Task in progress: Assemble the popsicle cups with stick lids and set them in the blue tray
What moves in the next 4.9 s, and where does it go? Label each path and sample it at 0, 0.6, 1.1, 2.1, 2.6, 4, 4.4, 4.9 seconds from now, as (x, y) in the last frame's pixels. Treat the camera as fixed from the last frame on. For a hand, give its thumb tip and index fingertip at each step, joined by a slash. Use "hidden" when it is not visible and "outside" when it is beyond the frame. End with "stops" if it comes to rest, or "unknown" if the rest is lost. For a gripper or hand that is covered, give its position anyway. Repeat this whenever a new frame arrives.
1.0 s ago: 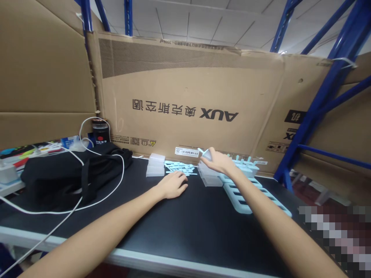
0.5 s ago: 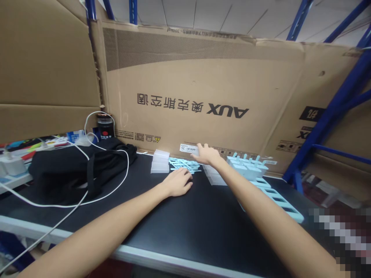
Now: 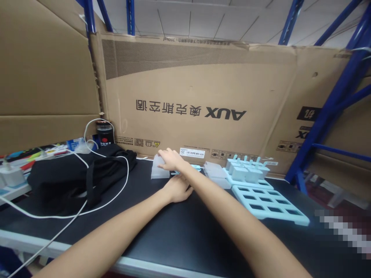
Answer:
translucent popsicle cup: (259, 175) (259, 175) (259, 175) (265, 163) (201, 159) hidden hidden hidden
light blue stick lid: (260, 168) (260, 168) (260, 168) (267, 155) (195, 159) hidden hidden hidden
light blue stick lid: (252, 169) (252, 169) (252, 169) (252, 169) (252, 169) (252, 169) (252, 169) (244, 168)
left hand: (192, 187)/(197, 179) (193, 187)/(194, 182) (181, 173)/(182, 171) (158, 161)/(152, 156) (157, 160)/(153, 155) (168, 172)/(168, 164) (168, 179)/(173, 175) (167, 178)/(171, 177)
right hand: (158, 166)/(159, 157) (168, 157)/(171, 150) unknown

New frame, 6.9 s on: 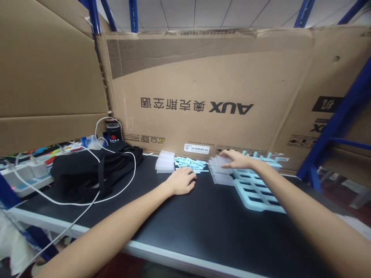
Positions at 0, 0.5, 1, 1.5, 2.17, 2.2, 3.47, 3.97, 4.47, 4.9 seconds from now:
translucent popsicle cup: (274, 168) (274, 168) (274, 168) (276, 160) (279, 149) (271, 146) (170, 148) (167, 152) (167, 152) hidden
light blue stick lid: (276, 161) (276, 161) (276, 161) (278, 153) (281, 141) (273, 138) hidden hidden hidden hidden
left hand: (195, 182)/(196, 180) (195, 182)/(196, 180) (189, 175)/(190, 171) (215, 183)/(212, 174) (205, 178)/(203, 175) (205, 178)/(202, 175) (204, 177)/(203, 169) (203, 177)/(202, 169) (169, 144)/(160, 144) (168, 151)/(162, 153)
right hand: (222, 166)/(220, 156) (224, 182)/(220, 170) (264, 161)/(273, 155) unknown

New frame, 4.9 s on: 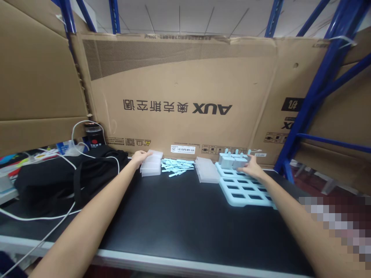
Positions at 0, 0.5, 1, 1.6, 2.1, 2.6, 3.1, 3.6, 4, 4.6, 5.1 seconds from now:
translucent popsicle cup: (240, 164) (240, 164) (239, 162) (197, 148) (188, 159) (151, 154) (152, 154) (152, 154) hidden hidden hidden
light blue stick lid: (241, 158) (241, 158) (240, 155) (192, 145) (181, 164) hidden hidden hidden hidden hidden hidden
translucent popsicle cup: (227, 163) (227, 163) (227, 163) (227, 163) (227, 163) (227, 163) (227, 163) (227, 163) (227, 163) (227, 162) (206, 146)
light blue stick lid: (228, 158) (228, 158) (228, 158) (228, 158) (228, 158) (228, 158) (228, 158) (228, 158) (228, 158) (227, 155) (202, 143)
right hand: (236, 168)/(247, 155) (234, 166)/(241, 156) (234, 162)/(243, 153) (193, 149)/(197, 144) (183, 158)/(186, 149) (151, 161)/(153, 152) (152, 155)/(155, 151) (244, 167)/(249, 161) (230, 168)/(234, 164) (221, 161)/(232, 161) (200, 149)/(208, 142)

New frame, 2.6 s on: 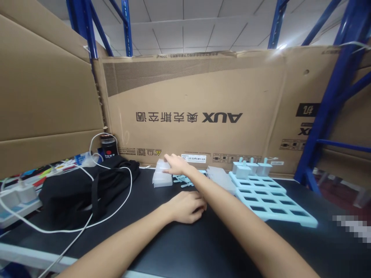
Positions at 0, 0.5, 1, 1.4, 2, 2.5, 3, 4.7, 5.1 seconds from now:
translucent popsicle cup: (243, 172) (243, 172) (243, 172) (243, 172) (241, 171) (219, 155) (196, 166) (218, 174) hidden
light blue stick lid: (243, 166) (243, 166) (243, 166) (243, 166) (241, 164) (215, 152) (191, 172) hidden hidden
left hand: (201, 211)/(204, 211) (202, 210)/(204, 209) (204, 201)/(202, 201) (202, 194)/(200, 194) (200, 193)/(199, 190) (200, 193)/(199, 189) (200, 193)/(199, 189) (204, 190)/(208, 186) (207, 189)/(208, 187)
right hand: (163, 171)/(165, 162) (164, 165)/(167, 161) (260, 176)/(265, 171) (245, 178)/(249, 173) (235, 170)/(246, 171) (213, 159)/(219, 150) (190, 171)/(197, 158) (257, 173)/(270, 169) (255, 172)/(268, 168)

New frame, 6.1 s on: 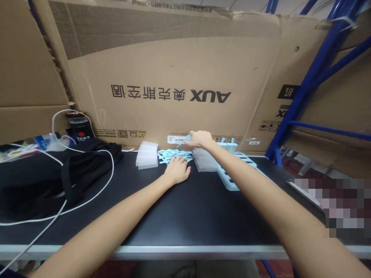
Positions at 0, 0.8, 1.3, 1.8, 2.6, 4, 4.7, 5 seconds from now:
translucent popsicle cup: (189, 140) (205, 141) (201, 148) (202, 151) hidden hidden hidden hidden
translucent popsicle cup: (231, 149) (231, 149) (231, 149) (231, 149) (232, 147) (181, 141) (202, 150) (202, 149)
right hand: (184, 143)/(191, 137) (204, 146)/(203, 136) (202, 149)/(199, 144) (229, 152)/(233, 149) (226, 148)/(238, 146) (178, 144)/(181, 134) (204, 156)/(205, 148) (215, 143)/(220, 139)

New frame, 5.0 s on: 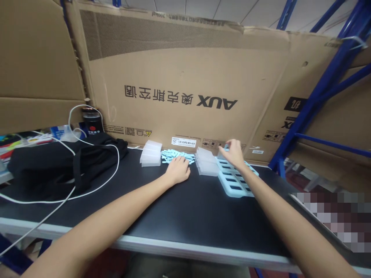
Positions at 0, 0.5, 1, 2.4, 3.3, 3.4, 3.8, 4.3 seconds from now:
translucent popsicle cup: (223, 154) (222, 155) (214, 138) (206, 153) hidden hidden hidden hidden
light blue stick lid: hidden (224, 149) (211, 134) hidden hidden hidden hidden hidden
stack of translucent cups: (207, 163) (207, 163) (207, 163) (208, 161) (198, 159) (195, 160) (189, 155) (193, 158)
left hand: (190, 168)/(188, 166) (190, 168)/(188, 167) (183, 175)/(182, 174) (174, 163)/(175, 152) (171, 167)/(170, 154) (174, 169)/(173, 157) (176, 171)/(175, 158) (190, 165)/(184, 160)
right hand: (218, 148)/(223, 145) (217, 156)/(222, 158) (210, 142)/(215, 140) (208, 171)/(210, 158) (200, 167)/(200, 153) (197, 164)/(197, 153) (184, 154)/(188, 144) (190, 146)/(191, 144)

